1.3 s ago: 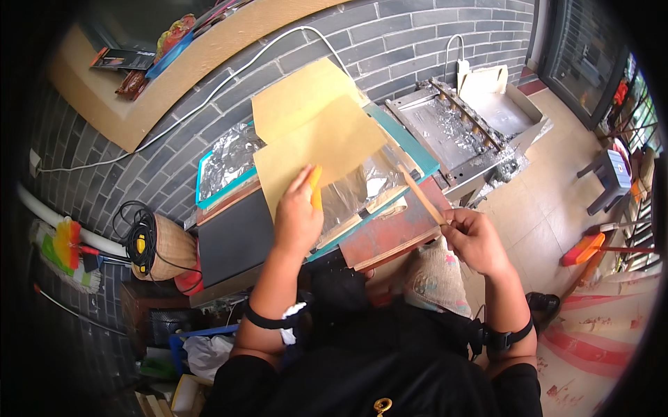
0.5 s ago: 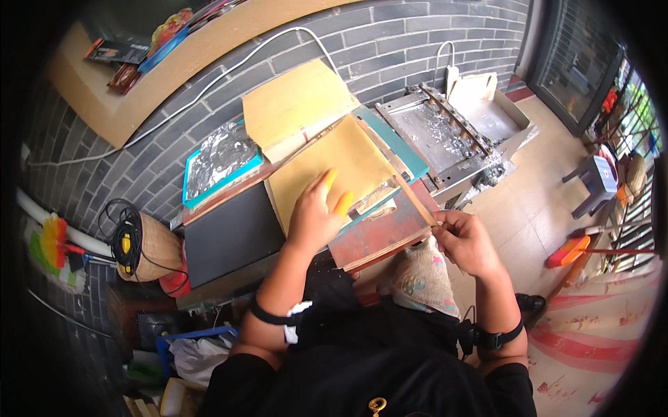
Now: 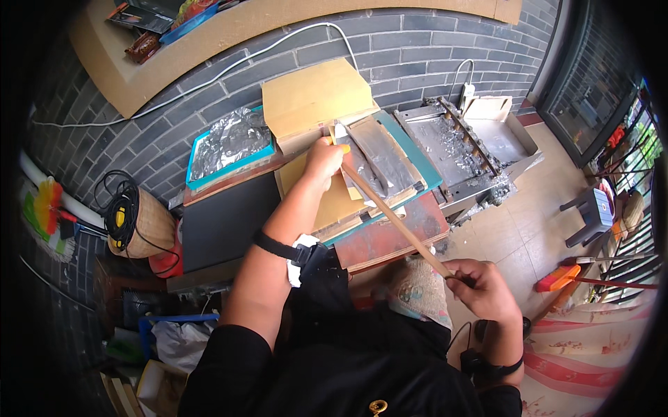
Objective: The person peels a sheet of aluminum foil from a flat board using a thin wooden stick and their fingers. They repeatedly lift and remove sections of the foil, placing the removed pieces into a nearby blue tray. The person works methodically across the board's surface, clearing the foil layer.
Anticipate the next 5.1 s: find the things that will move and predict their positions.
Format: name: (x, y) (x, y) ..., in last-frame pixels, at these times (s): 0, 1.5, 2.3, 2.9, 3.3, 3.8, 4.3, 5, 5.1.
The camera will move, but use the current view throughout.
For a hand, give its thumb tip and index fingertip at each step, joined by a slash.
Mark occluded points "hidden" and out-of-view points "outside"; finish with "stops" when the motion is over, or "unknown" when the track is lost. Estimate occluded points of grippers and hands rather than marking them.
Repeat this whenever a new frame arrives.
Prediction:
thin wooden stick: (399, 223) (394, 244) (375, 263) (358, 235) (412, 207) (458, 197) (438, 218) (392, 272) (390, 276)
yellow paper sheet: (330, 198) hidden hidden hidden (329, 171) hidden hidden hidden hidden
large aluminum foil sheet: (360, 162) (249, 204) (209, 189) (184, 159) (325, 102) (342, 164) (342, 185) (348, 181) (348, 181)
left hand: (346, 147)/(347, 143) (203, 196)/(211, 183) (185, 149)/(201, 138) (167, 122)/(181, 111) (274, 69)/(291, 60) (281, 165)/(284, 158) (283, 190)/(272, 182) (282, 220)/(271, 203) (283, 224)/(273, 206)
right hand: (448, 282)/(441, 270) (453, 296)/(447, 282) (447, 304)/(436, 293) (421, 272)/(412, 262) (456, 257)/(447, 244) (497, 274)/(493, 259) (484, 286)/(478, 274) (465, 320)/(455, 307) (466, 323)/(456, 309)

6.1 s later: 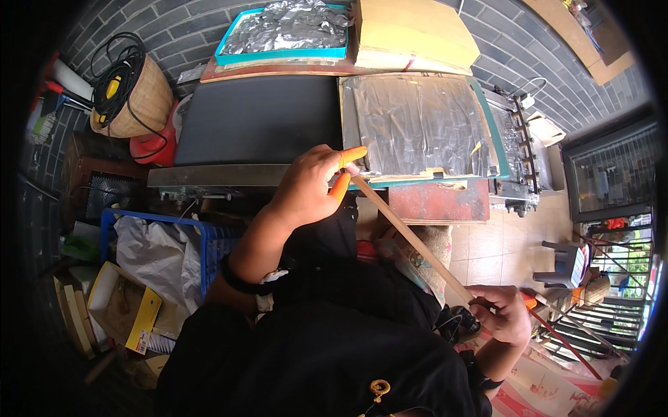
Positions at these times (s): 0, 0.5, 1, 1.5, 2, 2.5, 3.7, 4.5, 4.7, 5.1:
thin wooden stick: (414, 241) (405, 239) (436, 226) (431, 212) (416, 218) (430, 206) (435, 234) (419, 231) (483, 192) (495, 215)
left hand: (340, 176)/(362, 149) (336, 168)/(338, 132) (349, 170)/(326, 144) (340, 137)/(328, 103) (330, 98)/(335, 63) (332, 102)/(340, 72) (353, 167)/(328, 126) (337, 145)/(327, 109) (362, 144)/(366, 109) (452, 165)/(474, 150)
right hand: (472, 310)/(470, 292) (467, 308)/(462, 290) (487, 307)/(483, 288) (477, 290)/(474, 271) (469, 288)/(465, 271) (473, 282)/(470, 264) (486, 308)/(482, 293) (479, 301)/(476, 285) (493, 282)/(497, 266) (499, 299)/(503, 285)

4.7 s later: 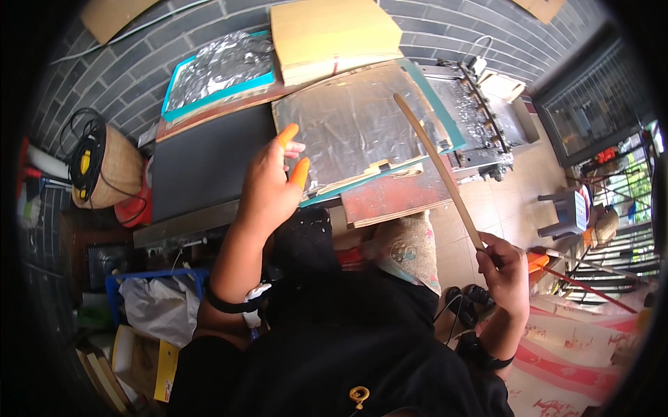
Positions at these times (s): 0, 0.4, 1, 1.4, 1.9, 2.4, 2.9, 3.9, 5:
thin wooden stick: (443, 171) (464, 189) (460, 202) (451, 204) (461, 222) (451, 217) (450, 230) (457, 219) (458, 216)
left hand: (302, 161)/(295, 128) (397, 154)/(416, 132) (399, 147)/(413, 121) (406, 161)/(413, 131) (413, 167)/(411, 135) (395, 170)/(400, 130) (406, 175)/(402, 139) (405, 172)/(409, 138) (417, 134)/(414, 98)
right hand: (478, 259)/(478, 241) (492, 274)/(493, 258) (491, 284)/(492, 267) (490, 286)/(491, 269) (499, 300)/(499, 283) (492, 290)/(493, 273) (495, 304)/(493, 288) (493, 292)/(491, 277) (494, 295)/(494, 278)

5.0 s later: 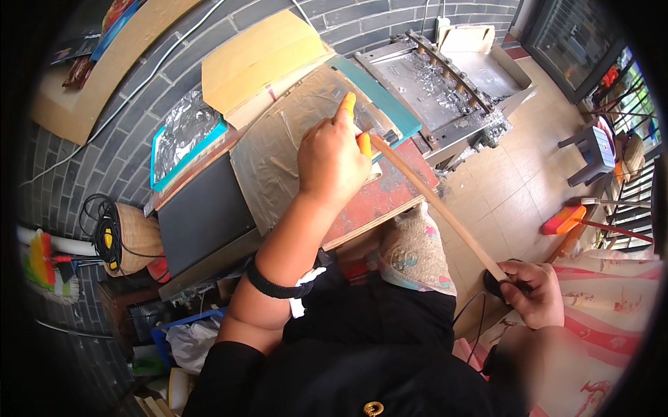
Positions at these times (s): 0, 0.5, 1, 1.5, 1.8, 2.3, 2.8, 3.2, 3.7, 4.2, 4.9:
thin wooden stick: (443, 208) (438, 205) (436, 202) (438, 201) (436, 191) (439, 193) (437, 198) (435, 195) (432, 187) (429, 193) (422, 169)
small foil scrap: (358, 130) (354, 134) (360, 135) hidden hidden hidden (357, 127) (333, 134) (331, 137) (325, 143) (169, 152)
left hand: (363, 135)/(344, 98) (345, 131)/(320, 100) (356, 151)/(340, 110) (359, 157)/(347, 116) (359, 158)/(347, 115) (360, 158)/(342, 114) (360, 140)/(333, 100) (321, 131)/(292, 104) (316, 138)/(295, 108) (310, 145)/(286, 117) (161, 152)/(142, 150)
right hand: (504, 292)/(501, 272) (504, 291)/(500, 270) (499, 281)/(495, 260) (497, 274)/(493, 254) (492, 264)/(488, 244) (503, 274)/(500, 255) (506, 277)/(501, 260) (506, 275)/(500, 257) (497, 265)/(492, 246) (501, 273)/(496, 253) (493, 251)/(485, 232)

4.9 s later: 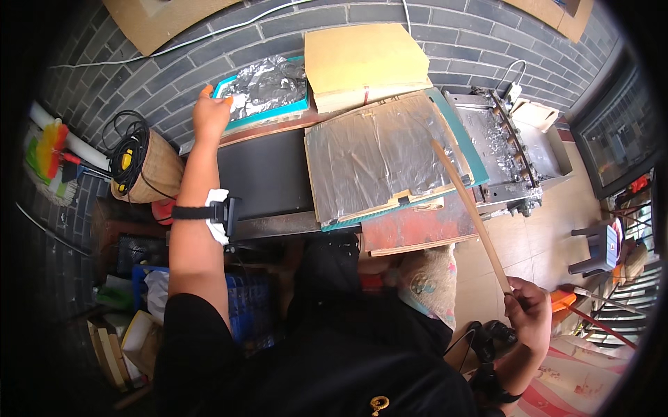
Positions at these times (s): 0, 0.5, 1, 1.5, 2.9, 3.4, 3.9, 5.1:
thin wooden stick: (474, 214) (462, 222) (480, 238) (475, 244) (473, 253) (484, 248) (475, 248) (473, 248)
left hand: (230, 99)/(209, 88) (321, 121)/(307, 94) (422, 202)/(422, 168) (425, 202)/(421, 164) (435, 201)/(438, 156) (407, 190)/(411, 144) (414, 197)/(424, 158) (420, 183)/(427, 143)
right hand: (506, 298)/(505, 280) (500, 303)/(501, 285) (515, 321)/(515, 304) (516, 323)/(513, 309) (501, 334)/(501, 320) (509, 330)/(507, 316) (511, 330)/(510, 313) (512, 328)/(512, 311)

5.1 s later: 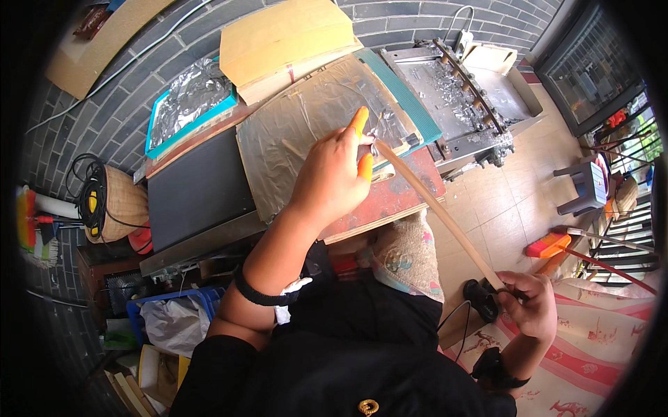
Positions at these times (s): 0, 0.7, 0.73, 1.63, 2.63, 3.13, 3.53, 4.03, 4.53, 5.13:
thin wooden stick: (441, 215) (445, 213) (444, 213) (439, 218) (440, 215) (443, 213) (404, 223) (411, 220) (411, 212) (405, 183)
long torn foil strip: (368, 141) (349, 144) (349, 143) (363, 153) (315, 154) (284, 165) (290, 165) (222, 190) (176, 229) (174, 89)
left hand: (363, 155)/(361, 109) (335, 135)/(314, 105) (339, 135)/(318, 106) (353, 140)/(330, 109) (279, 144)/(259, 118) (232, 157)/(217, 134) (246, 156)/(230, 129) (160, 197)/(155, 177) (115, 204)/(114, 188) (132, 73)/(133, 70)
right hand: (503, 297)/(499, 278) (504, 296)/(500, 278) (503, 297)/(500, 278) (503, 301)/(499, 280) (502, 299)/(499, 277) (502, 294)/(499, 276) (480, 293)/(472, 273) (483, 287)/(474, 269) (488, 286)/(478, 267) (482, 262)/(472, 244)

